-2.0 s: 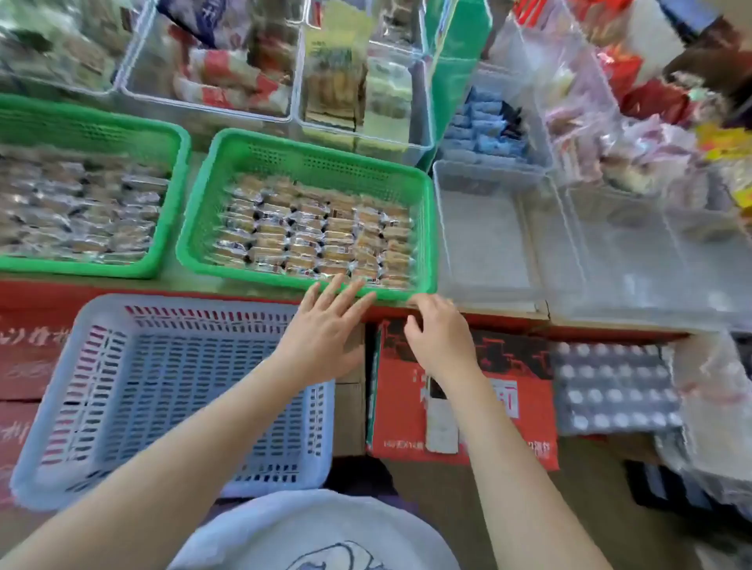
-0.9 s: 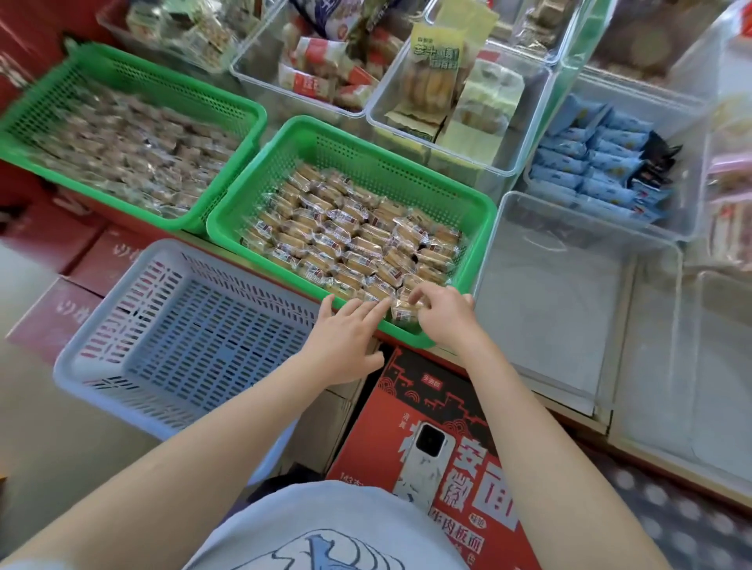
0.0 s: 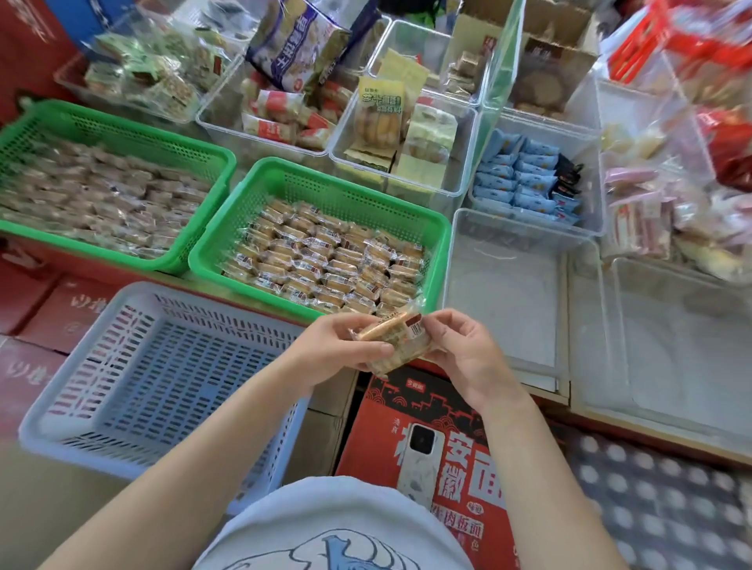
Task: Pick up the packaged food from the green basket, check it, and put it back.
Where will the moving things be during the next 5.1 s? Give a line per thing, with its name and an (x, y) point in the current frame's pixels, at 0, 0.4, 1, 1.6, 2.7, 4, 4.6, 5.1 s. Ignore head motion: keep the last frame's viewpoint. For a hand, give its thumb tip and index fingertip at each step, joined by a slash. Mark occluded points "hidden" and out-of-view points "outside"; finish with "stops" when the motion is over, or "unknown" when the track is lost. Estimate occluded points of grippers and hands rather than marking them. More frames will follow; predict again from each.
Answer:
clear-wrapped biscuit packet: (396, 338) (397, 344) (365, 358) (365, 345) (361, 351) (352, 357) (359, 344) (410, 296)
left hand: (395, 349)/(392, 328) (360, 337)/(366, 327) (335, 339)/(342, 338) (353, 367)/(347, 318) (330, 342)/(330, 337) (312, 347)/(329, 330) (340, 364)/(343, 316) (373, 328)/(372, 293)
right hand: (423, 318)/(419, 326) (428, 333)/(420, 342) (398, 335)/(392, 338) (404, 333)/(393, 323) (392, 324)/(391, 341) (393, 341)/(389, 324) (392, 335)/(384, 329) (424, 303)/(434, 278)

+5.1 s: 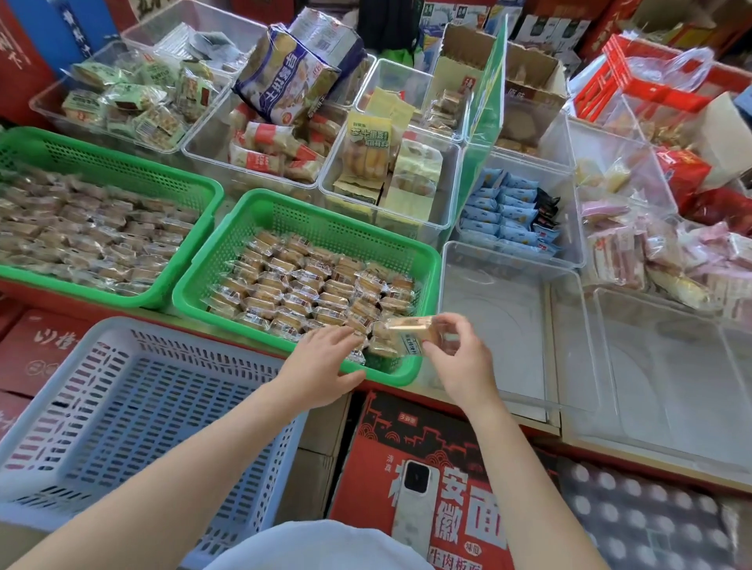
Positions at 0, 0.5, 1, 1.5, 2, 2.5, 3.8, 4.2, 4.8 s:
clear-wrapped biscuit packet: (408, 335) (378, 359) stops
clear-wrapped biscuit packet: (381, 346) (381, 346) (381, 346) (377, 342) (398, 335) (384, 353) (361, 392) (365, 393) (363, 386)
left hand: (369, 367)/(366, 329) (359, 372)/(356, 338) (377, 377)/(374, 349) (378, 377)/(373, 350) (392, 326)/(386, 318) (347, 345)/(366, 335) (322, 378)/(333, 370) (333, 396)/(341, 378) (320, 389)/(331, 357)
right hand: (421, 342)/(431, 317) (385, 352)/(387, 352) (387, 341)/(379, 331) (390, 351)/(386, 344) (426, 323)/(422, 321) (410, 338)/(396, 334) (398, 362)/(394, 372) (409, 367)/(409, 373) (402, 357)/(392, 366)

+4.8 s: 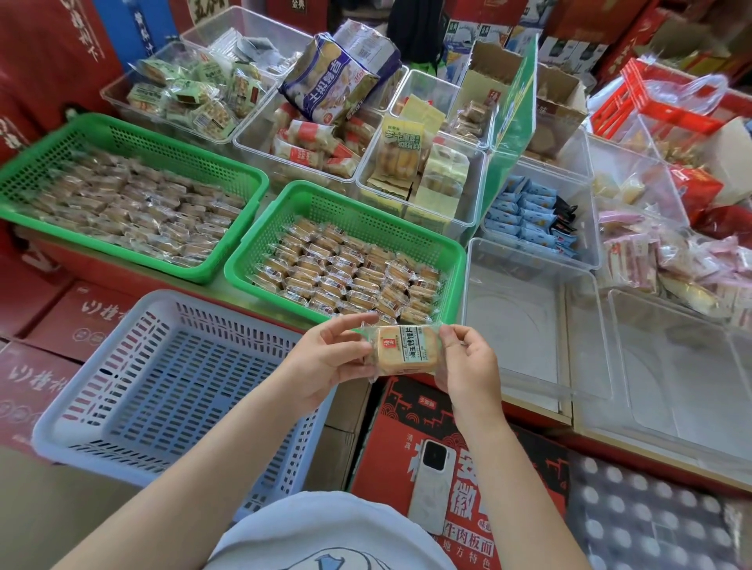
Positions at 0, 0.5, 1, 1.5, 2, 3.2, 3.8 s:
clear-wrapped biscuit packet: (407, 349) (410, 356) (416, 337) (424, 329) (413, 322) stops
clear-wrapped biscuit packet: (415, 316) (415, 316) (415, 316) (415, 316) (415, 316) (412, 315) (434, 298)
left hand: (370, 348)/(380, 322) (395, 348)/(393, 319) (403, 331)/(408, 321) (410, 314)/(411, 307) (401, 335)/(391, 320) (415, 338)/(404, 316) (408, 319)/(403, 311)
right hand: (442, 326)/(432, 335) (434, 330)/(426, 335) (444, 313)/(423, 319) (442, 327)/(436, 318) (410, 325)/(423, 323) (420, 311)/(417, 308) (460, 291)/(458, 294)

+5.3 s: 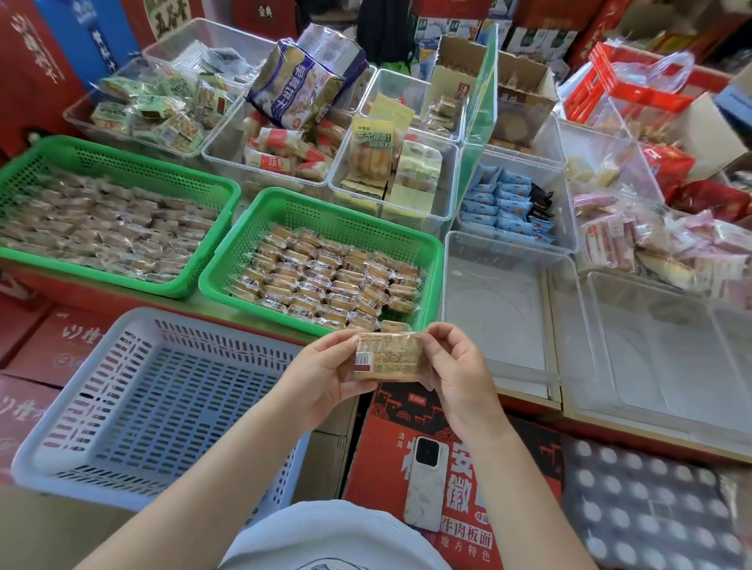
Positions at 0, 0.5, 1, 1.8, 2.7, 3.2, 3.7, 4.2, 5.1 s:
clear-wrapped biscuit packet: (390, 356) (399, 349) (394, 346) (388, 333) (390, 314) stops
clear-wrapped biscuit packet: (401, 304) (401, 304) (401, 304) (401, 304) (401, 304) (401, 304) (399, 293) (402, 299) (393, 347)
left hand: (363, 341)/(375, 334) (369, 350)/(366, 340) (363, 337)/(360, 349) (365, 315)/(363, 324) (382, 321)/(374, 311) (398, 327)/(391, 310) (398, 326)/(391, 311) (385, 287)/(385, 287) (394, 358)/(389, 326)
right hand: (423, 338)/(417, 337) (438, 339)/(424, 337) (434, 334)/(428, 339) (411, 331)/(410, 336) (395, 295)/(398, 302) (405, 300)/(405, 296) (410, 285)/(409, 286) (430, 289)/(427, 285) (421, 339)/(418, 337)

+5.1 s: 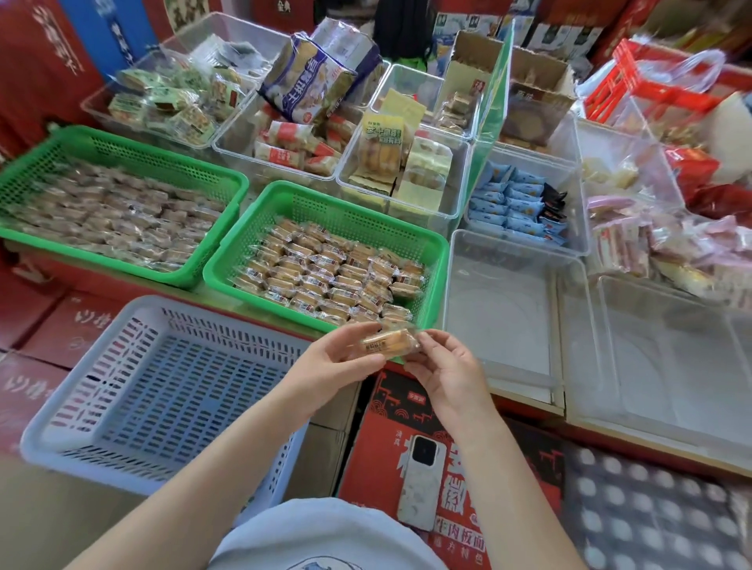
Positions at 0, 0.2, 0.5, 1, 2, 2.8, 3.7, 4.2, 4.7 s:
clear-wrapped biscuit packet: (389, 343) (389, 352) (378, 350) (372, 342) (363, 339) (361, 337) (410, 286) (400, 289) (400, 288)
left hand: (386, 354)/(385, 322) (389, 360)/(388, 337) (378, 354)/(380, 334) (344, 332)/(360, 317) (328, 322)/(335, 318) (333, 329)/(337, 325) (390, 314)/(387, 291) (387, 309)/(378, 280) (387, 309)/(378, 279)
right hand: (417, 336)/(414, 334) (420, 343)/(416, 342) (406, 333)/(391, 320) (399, 328)/(382, 321) (395, 321)/(387, 321) (414, 325)/(412, 327) (417, 293)/(419, 280) (409, 297)/(405, 287) (409, 296)/(406, 276)

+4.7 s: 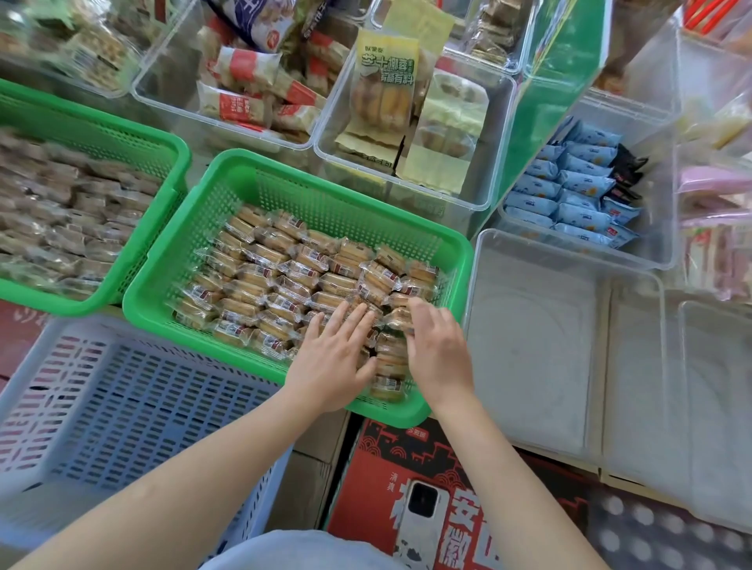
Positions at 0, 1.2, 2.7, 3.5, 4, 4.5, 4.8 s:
clear-wrapped biscuit packet: (404, 301) (404, 301) (381, 412) (364, 457) (366, 453) (340, 435) (345, 415)
left hand: (380, 351)/(371, 303) (382, 354)/(385, 312) (320, 460)/(351, 432) (297, 490)/(316, 475) (296, 544)/(295, 530) (272, 477)/(271, 477) (284, 441)/(284, 453)
right hand: (411, 334)/(408, 308) (423, 326)/(417, 318) (424, 408)/(403, 431) (398, 486)/(385, 487) (400, 482)/(390, 490) (339, 497)/(359, 482) (369, 457)/(370, 464)

